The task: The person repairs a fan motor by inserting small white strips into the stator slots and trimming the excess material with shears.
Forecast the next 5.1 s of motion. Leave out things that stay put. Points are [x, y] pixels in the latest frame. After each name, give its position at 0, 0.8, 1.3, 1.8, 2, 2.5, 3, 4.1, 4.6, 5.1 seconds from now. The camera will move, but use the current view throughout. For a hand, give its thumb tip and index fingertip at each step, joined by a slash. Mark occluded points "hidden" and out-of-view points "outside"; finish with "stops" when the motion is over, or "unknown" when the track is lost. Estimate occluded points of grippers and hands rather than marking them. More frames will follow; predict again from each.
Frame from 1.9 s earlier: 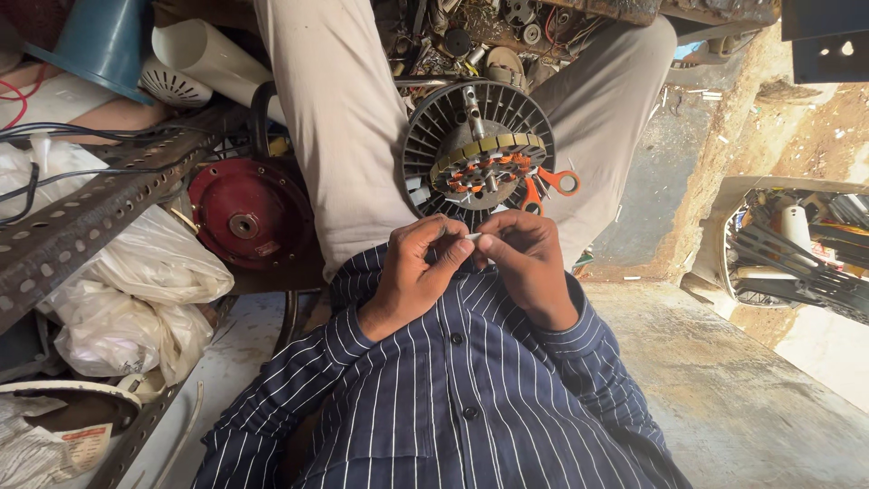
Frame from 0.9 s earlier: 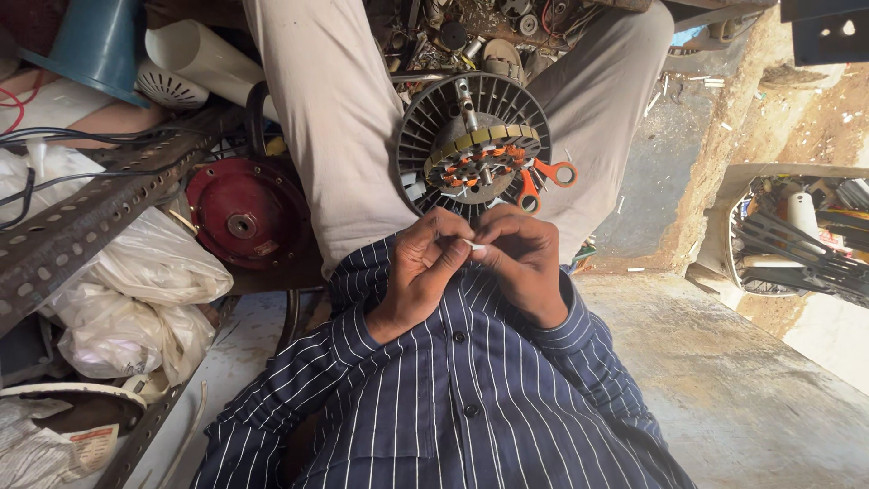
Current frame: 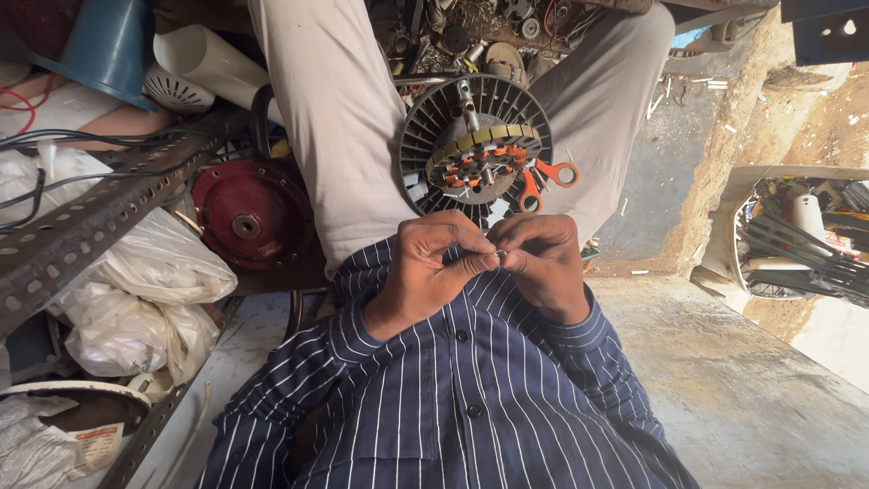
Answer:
copper-wound fan stator with shaft: [483, 155] [484, 169] [482, 172] [490, 178] [489, 179] [487, 170] [485, 165] [483, 169] [476, 160] [477, 158]
small white insulation strip: [500, 254] [523, 195] [503, 163] hidden hidden hidden hidden hidden [487, 166] [490, 165]
left hand: [494, 255]/[489, 250] [481, 173]/[472, 141] [465, 155]/[472, 128] [478, 174]/[478, 154] [478, 176]/[476, 157] [477, 172]/[477, 149] [476, 170]/[472, 138] [488, 173]/[472, 161] [478, 171]/[470, 162] [481, 163]/[471, 166]
right hand: [506, 258]/[507, 246] [526, 202]/[533, 190] [513, 169]/[518, 152] [506, 177]/[517, 167] [503, 176]/[516, 170] [492, 169]/[500, 156] [496, 169]/[494, 153] [496, 191]/[526, 180] [492, 175]/[515, 172] [494, 178]/[518, 173]

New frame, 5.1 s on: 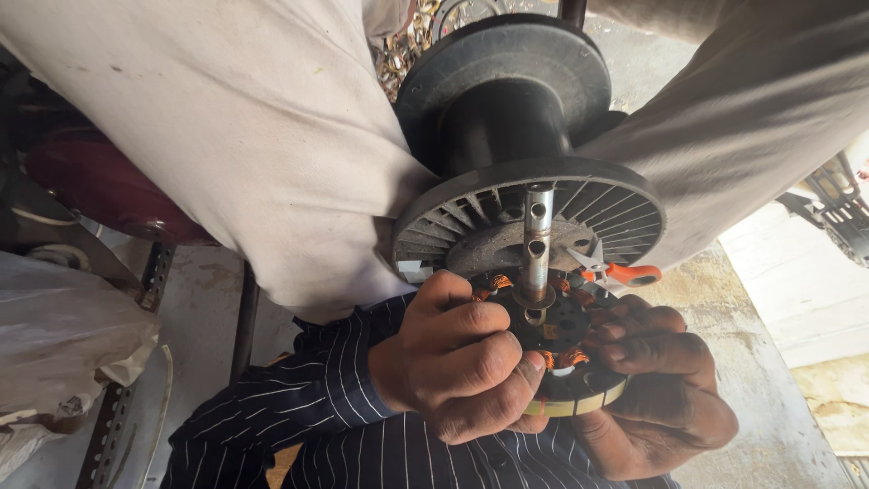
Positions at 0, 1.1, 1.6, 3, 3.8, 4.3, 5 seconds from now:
copper-wound fan stator with shaft: [546, 345] [550, 363] [558, 370] stops
small white insulation strip: [409, 266] hidden [416, 261] [522, 406] [529, 432] [526, 431] [538, 415]
left hand: [555, 426]/[533, 366] [403, 344]/[397, 327] [426, 312]/[416, 306] [533, 479]/[519, 463] outside outside [546, 479]/[537, 462]
right hand: [562, 403]/[600, 398] [611, 376]/[626, 374] [616, 383]/[632, 383] [540, 430]/[531, 411] [544, 454]/[548, 467] [547, 460]/[544, 435] [548, 455]/[552, 425]

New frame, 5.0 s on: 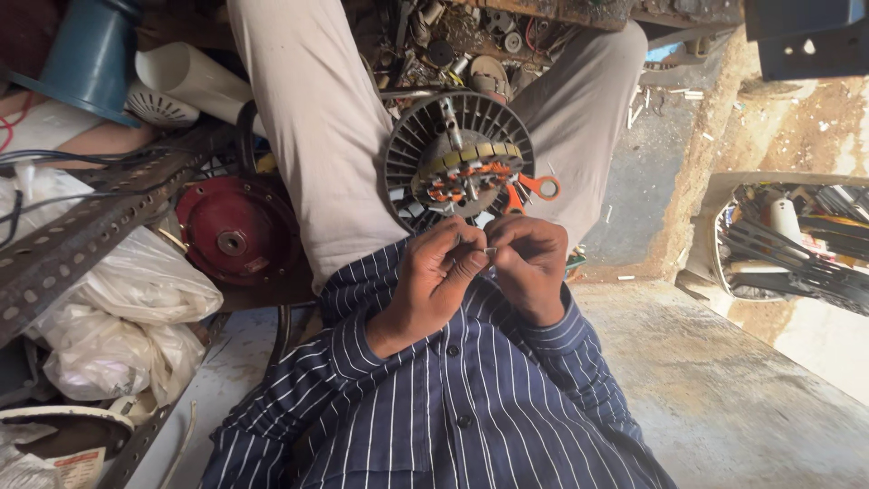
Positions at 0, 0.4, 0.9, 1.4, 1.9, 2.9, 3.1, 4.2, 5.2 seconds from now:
copper-wound fan stator with shaft: [467, 171] [467, 171] [463, 164] [468, 174] [468, 175] [454, 156] [457, 164] [458, 168] [447, 167]
small white insulation strip: [489, 251] [499, 217] [481, 168] [484, 172] hidden hidden hidden hidden hidden
left hand: [489, 254]/[482, 250] [478, 203]/[465, 169] [456, 175]/[441, 146] [461, 190]/[470, 173] [467, 199]/[468, 177] [460, 168]/[451, 126] [462, 171]/[448, 97] [459, 177]/[448, 155] [459, 183]/[445, 130]
right hand: [496, 258]/[495, 245] [510, 215]/[518, 207] [491, 166]/[496, 167] [489, 177]/[499, 169] [481, 167]/[491, 154] [485, 180]/[486, 162] [489, 180]/[484, 163] [491, 185]/[477, 165] [491, 185]/[467, 173]

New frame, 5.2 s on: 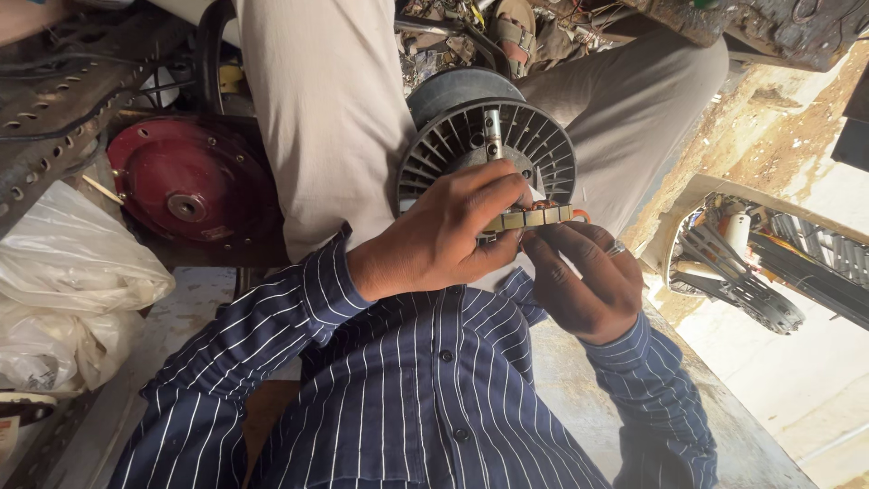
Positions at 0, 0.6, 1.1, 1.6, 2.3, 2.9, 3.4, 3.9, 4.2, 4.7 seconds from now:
copper-wound fan stator with shaft: [508, 219] [504, 216] [514, 203] [522, 212] [520, 217] [527, 208] [511, 218] [508, 229] [517, 214] [512, 220]
thin metal rod tool: hidden hidden hidden hidden hidden hidden hidden hidden [563, 228] [547, 213]
left hand: [519, 243]/[524, 183] [508, 234]/[517, 199] [510, 237]/[515, 199] [530, 237]/[520, 203] [519, 225]/[519, 210] [527, 235]/[535, 203] [507, 235]/[502, 201] [500, 238]/[493, 208] [501, 227]/[494, 196] [498, 230]/[490, 202]
right hand: [546, 239]/[528, 228] [526, 227]/[527, 219] [527, 241]/[571, 211] [540, 257]/[585, 216] [535, 256]/[583, 223] [523, 253]/[558, 230] [682, 105]/[703, 97] [697, 25]/[741, 4] [564, 234]/[577, 216] [562, 240]/[579, 234]

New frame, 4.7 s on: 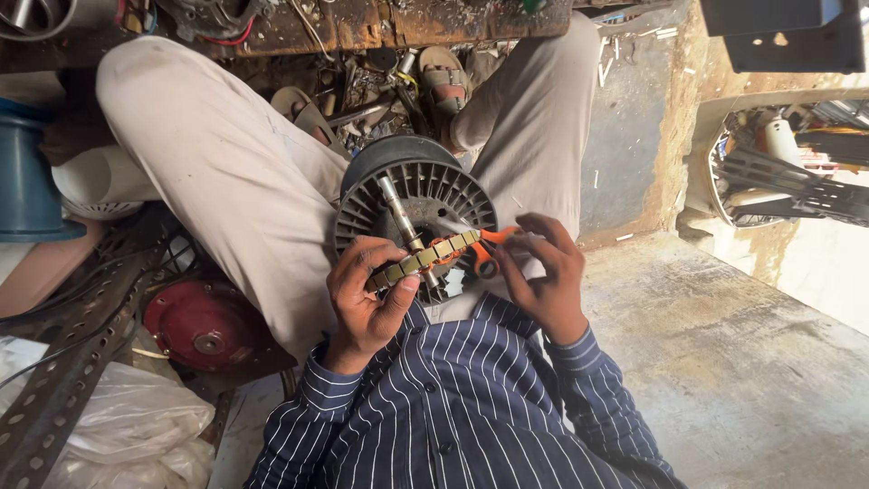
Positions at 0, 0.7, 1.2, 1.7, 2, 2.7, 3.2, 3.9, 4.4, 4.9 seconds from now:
copper-wound fan stator with shaft: [424, 261] [418, 252] [400, 241] [385, 236] [392, 239] [418, 259] [423, 263] [427, 258] [425, 253] [410, 239]
thin metal rod tool: [475, 235] [478, 230] [489, 225] [459, 242] [434, 238] [458, 270] [452, 275] [463, 271] [471, 244] [477, 219]
left hand: [412, 274]/[399, 253] [412, 271]/[398, 247] [417, 269]/[406, 245] [409, 285]/[398, 252] [417, 287]/[404, 252] [433, 297]/[435, 274] [439, 299]/[439, 274] [435, 298]/[434, 271] [430, 280]/[423, 260] [367, 285]/[365, 238]
right hand: [499, 252]/[510, 242] [488, 244]/[495, 233] [538, 243]/[550, 231] [519, 225]/[516, 210] [478, 215]/[483, 212] [510, 274]/[504, 259] [497, 272]/[497, 264] [520, 271]/[513, 263] [535, 241]/[533, 242] [479, 215]/[476, 210]

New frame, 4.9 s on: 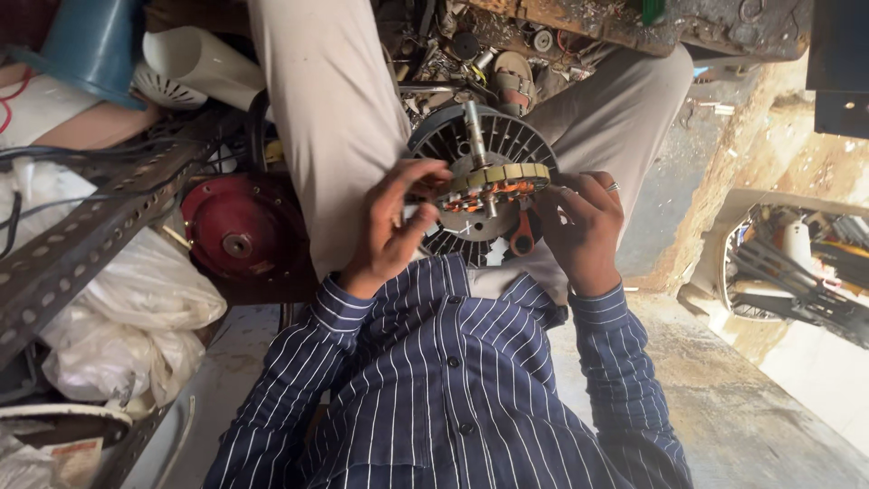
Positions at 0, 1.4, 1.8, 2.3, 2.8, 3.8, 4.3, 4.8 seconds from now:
small white insulation strip: hidden [491, 269] [503, 278] [497, 277] [501, 273] [500, 269] [529, 204] [503, 193]
left hand: [440, 216]/[445, 176] [490, 273]/[485, 276] [500, 281]/[495, 285] [491, 278]/[494, 284] [500, 282]/[494, 277] [496, 268]/[494, 266] [496, 187]/[499, 134] [484, 184]/[490, 164]
right hand: [543, 197]/[545, 188] [500, 271]/[500, 263] [516, 280]/[509, 267] [495, 293]/[501, 270] [505, 277]/[503, 269] [502, 277]/[506, 264] [540, 201]/[552, 196] [515, 194]/[527, 187]

